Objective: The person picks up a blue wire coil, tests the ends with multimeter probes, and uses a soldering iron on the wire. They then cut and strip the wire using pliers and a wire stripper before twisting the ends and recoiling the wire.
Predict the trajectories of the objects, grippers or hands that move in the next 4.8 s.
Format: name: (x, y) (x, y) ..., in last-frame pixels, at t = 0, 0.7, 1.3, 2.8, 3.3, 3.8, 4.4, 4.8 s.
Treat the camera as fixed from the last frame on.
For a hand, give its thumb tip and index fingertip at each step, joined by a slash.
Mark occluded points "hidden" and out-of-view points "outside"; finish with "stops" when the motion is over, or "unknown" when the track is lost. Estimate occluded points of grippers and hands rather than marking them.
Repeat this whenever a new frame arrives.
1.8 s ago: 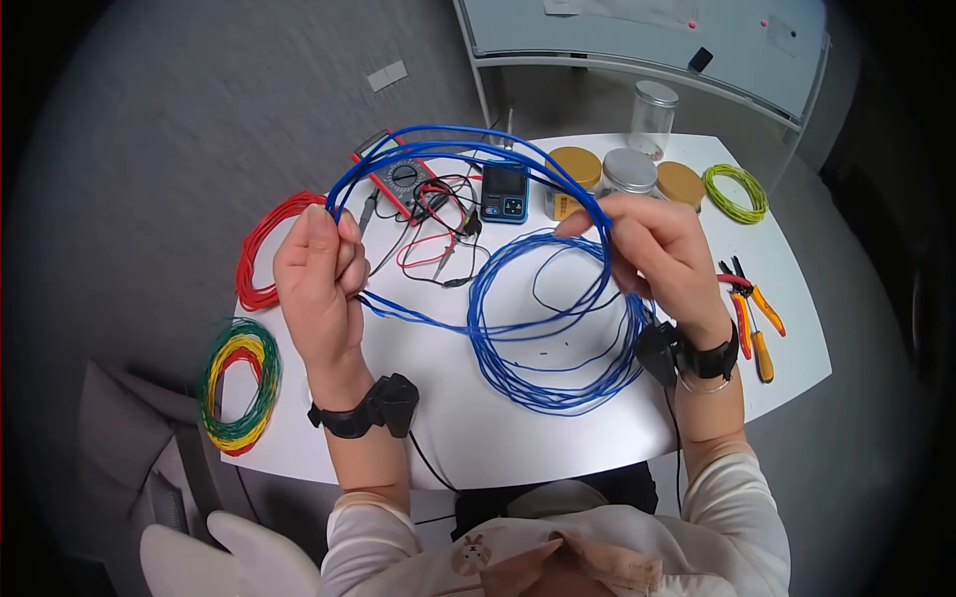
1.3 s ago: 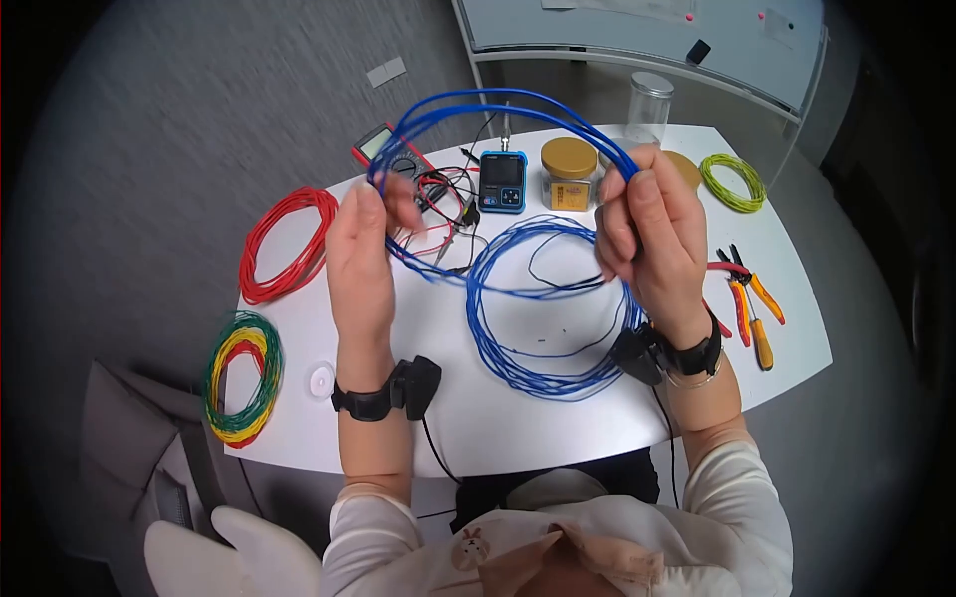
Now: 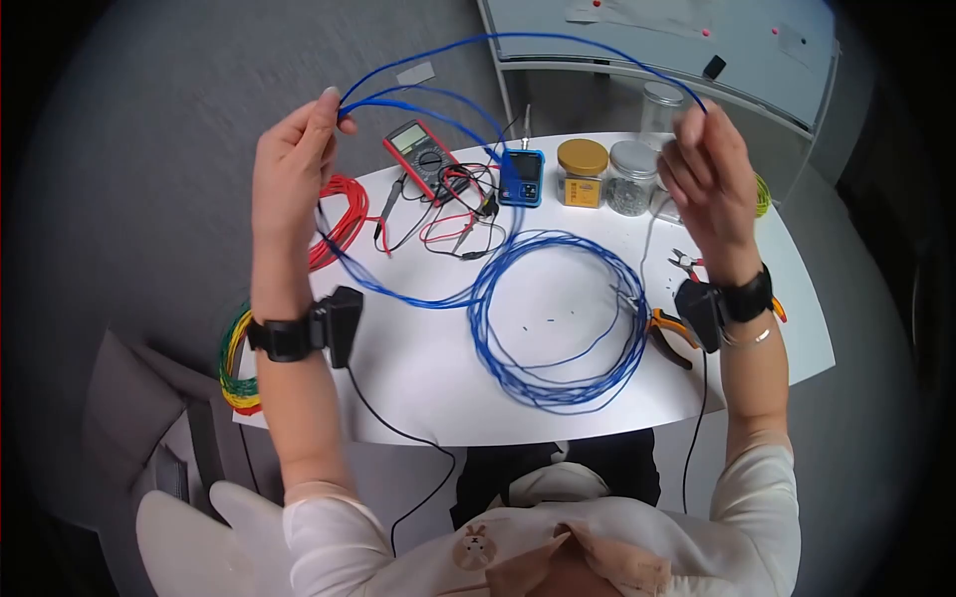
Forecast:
blue wire coil: (418, 201) (465, 133) (528, 105) (559, 95) (460, 193) (434, 186) (418, 225) (444, 218)
blue wire coil: (557, 321) (557, 321) (557, 321) (469, 308) (524, 316) stops
left hand: (326, 88)/(349, 122) (339, 132)/(372, 135) (513, 352)/(518, 283) (508, 373)/(502, 347) (409, 241)/(401, 128) (348, 131)/(364, 188) (333, 172)/(346, 221) (322, 179)/(341, 225)
right hand: (711, 124)/(685, 156) (603, 110)/(571, 134) (633, 76)/(600, 101) outside (533, 197)/(540, 188) (520, 164)/(532, 171) (585, 140)/(607, 151) (556, 166)/(560, 188)

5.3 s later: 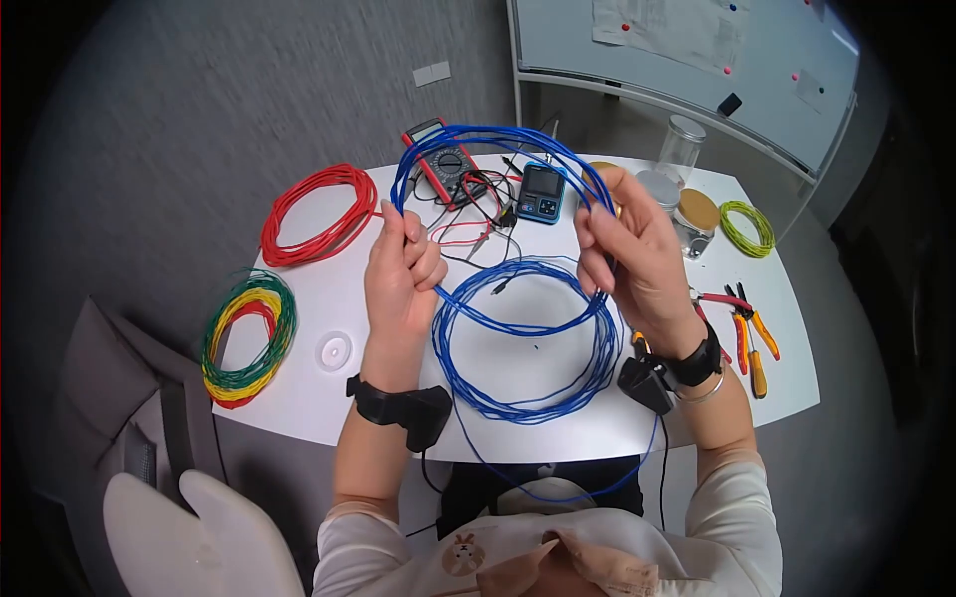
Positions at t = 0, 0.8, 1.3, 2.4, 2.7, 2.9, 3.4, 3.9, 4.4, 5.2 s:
blue wire coil: (503, 230) (481, 256) (357, 256) (308, 243) (372, 181) (377, 186) (380, 137) (410, 95) (403, 102) (535, 295)
left hand: (377, 204)/(410, 234) (469, 200)/(463, 192) (325, 177)/(335, 214) (164, 142)/(213, 185) (267, 124)/(301, 131) (335, 122)/(342, 147) (234, 109)/(288, 131) (222, 150)/(272, 143) (259, 189)/(296, 181) (554, 216)/(550, 183)
right hand: (605, 206)/(576, 191) (508, 273)/(492, 198) (545, 465)/(508, 434) (784, 179)/(722, 181) (712, 299)/(671, 275) (708, 270)/(651, 243) (690, 283)/(659, 319) (621, 201)/(567, 210) (600, 181)/(518, 173) (574, 209)/(572, 243)

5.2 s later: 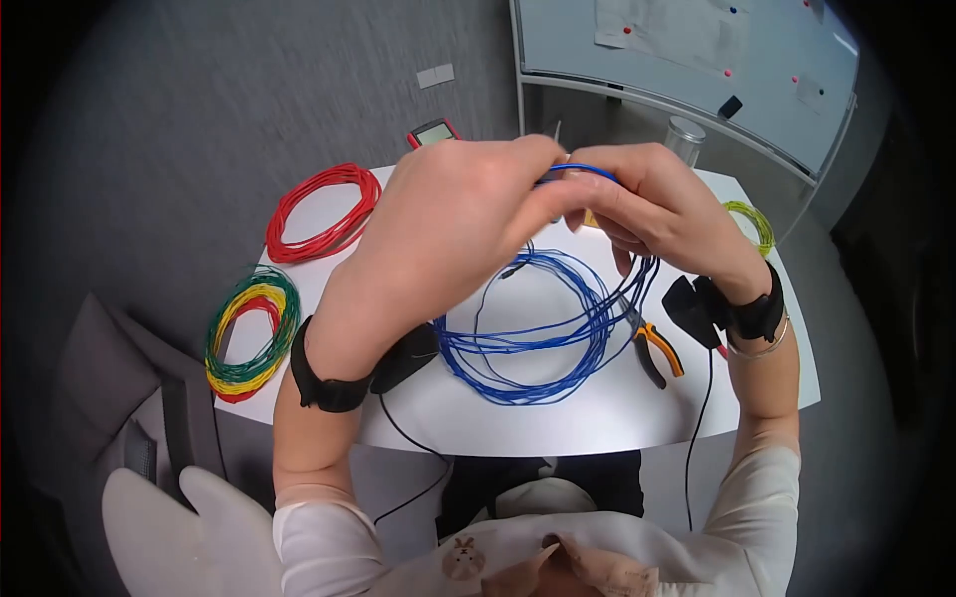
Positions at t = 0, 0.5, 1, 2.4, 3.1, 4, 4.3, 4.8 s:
blue wire coil: (538, 261) (512, 197) (533, 239) (473, 176) (514, 219) (418, 200) (316, 164) (431, 180)
left hand: (554, 187)/(550, 159) (376, 101)/(418, 153) (493, 129)/(472, 85) (328, 138)/(370, 164) (372, 195)/(417, 213) (304, 88)/(320, 73) (162, 106)/(180, 78) (315, 34)/(327, 102)
right hand: (572, 178)/(572, 216) (606, 233)/(591, 250) (574, 195)/(577, 239) (608, 221)/(552, 251) (622, 188)/(576, 216) (532, 329)/(522, 321) (550, 307)/(548, 311) (528, 249)/(502, 198)

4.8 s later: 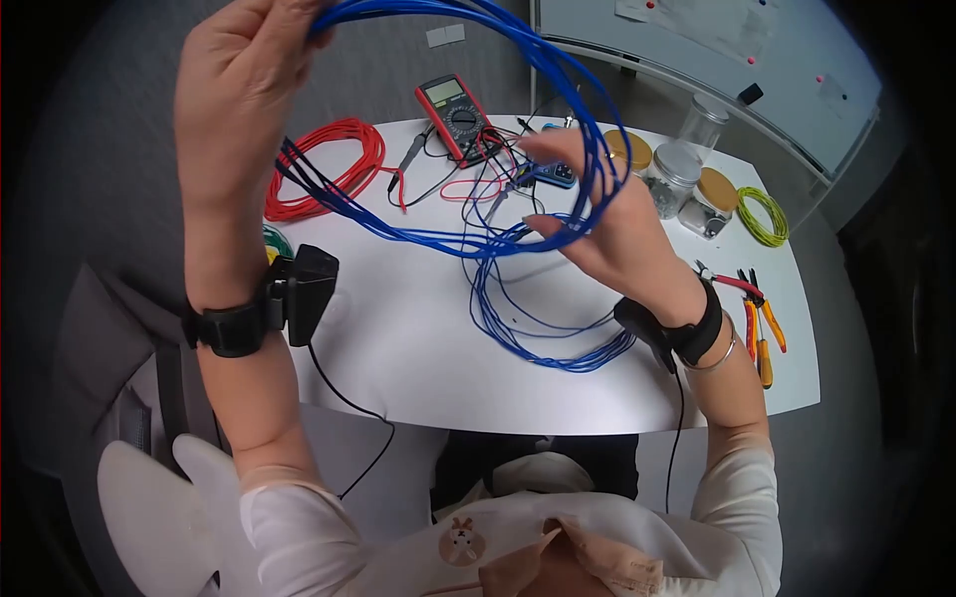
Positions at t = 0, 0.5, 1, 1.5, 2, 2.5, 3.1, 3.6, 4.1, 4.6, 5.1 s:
blue wire coil: (445, 122) (402, 113) (447, 112) (456, 138) (476, 123) (531, 125) (448, 248) (314, 217) (403, 139) (395, 107) (373, 28)
left hand: outside/(322, 29) (264, 32)/(283, 74) (314, 96)/(343, 125) (326, 112)/(353, 139) (346, 145)/(384, 164) (368, 132)/(366, 115) (522, 221)/(460, 192) (386, 162)/(333, 162) (402, 42)/(366, 82) (381, 17)/(356, 51) outside/(251, 29)
right hand: (548, 213)/(524, 153) (687, 174)/(669, 216) (622, 203)/(594, 220) (637, 176)/(601, 189) (581, 191)/(553, 174) (628, 148)/(600, 181) (567, 267)/(561, 217) (585, 244)/(594, 238) (596, 259)/(598, 229) (696, 114)/(645, 147) (517, 326)/(502, 301)

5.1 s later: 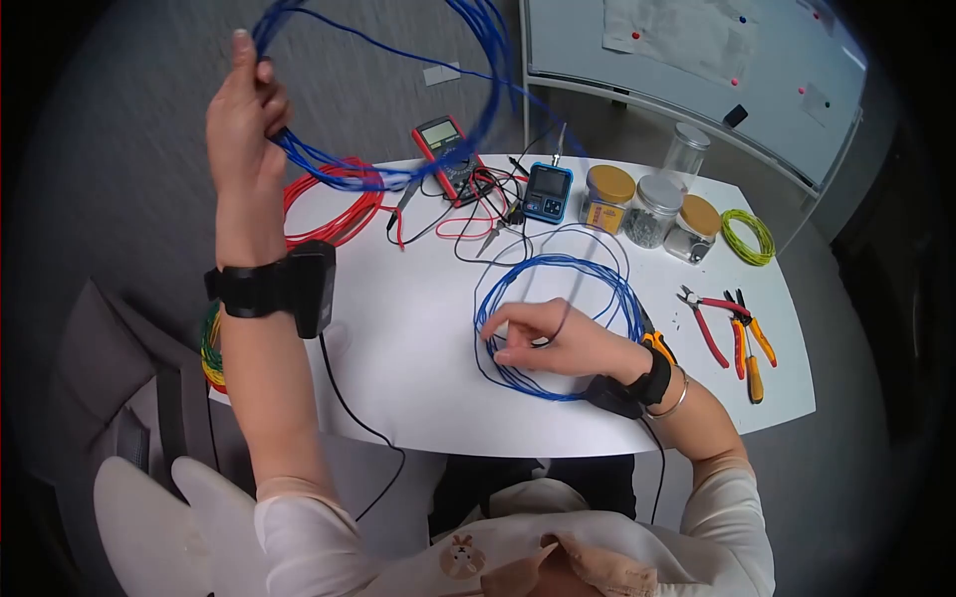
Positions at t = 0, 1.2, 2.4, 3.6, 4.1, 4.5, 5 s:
blue wire coil: (381, 82) (505, 135) (581, 176) (635, 193) (659, 184) (655, 183) (405, 226)
left hand: (244, 37)/(271, 77) (449, 38)/(429, 89) (441, 109)/(470, 158) (635, 185)/(595, 195) (581, 104)/(595, 142) (488, 77)/(524, 137) (442, 85)/(470, 129)
right hand: (510, 354)/(497, 332) (673, 188)/(670, 195) (666, 187)/(654, 141) (659, 220)/(664, 127) (783, 162)/(740, 163) (804, 236)/(726, 204) (583, 237)/(564, 202)

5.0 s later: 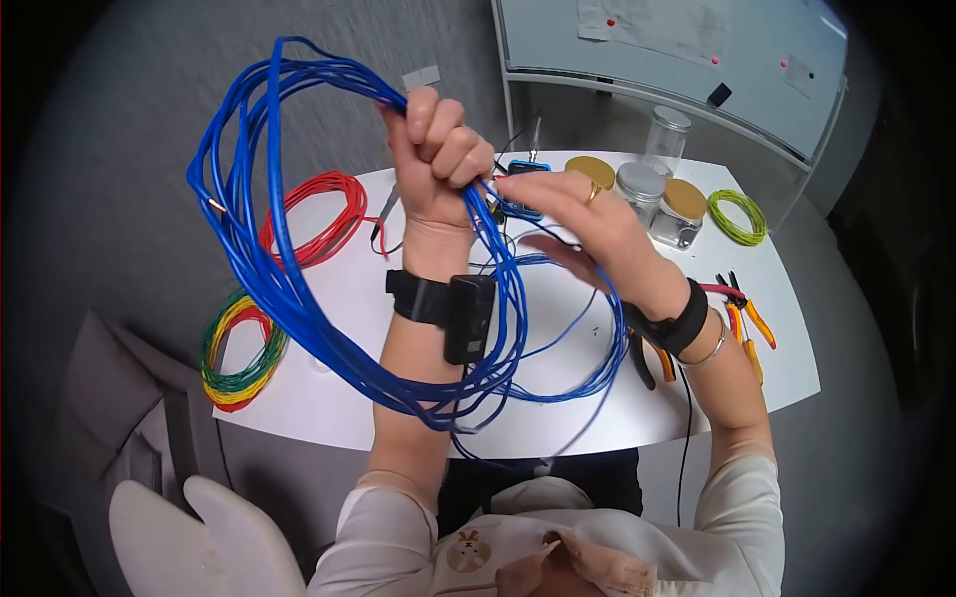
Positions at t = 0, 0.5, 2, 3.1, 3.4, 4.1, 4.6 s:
blue wire coil: (356, 239) (469, 201) (577, 137) (626, 215) (657, 180) (498, 182) (599, 253)
left hand: (376, 98)/(409, 137) (519, 135)/(563, 160) (402, 164)/(460, 220) (604, 182)/(577, 161) (536, 114)/(563, 153) (487, 108)/(499, 151) (502, 102)/(517, 166)
right hand: (537, 231)/(506, 197) (536, 248)/(542, 232) (727, 102)/(704, 134) (708, 209)/(686, 179) (818, 194)/(763, 166) (620, 224)/(586, 197) (564, 250)/(542, 248)

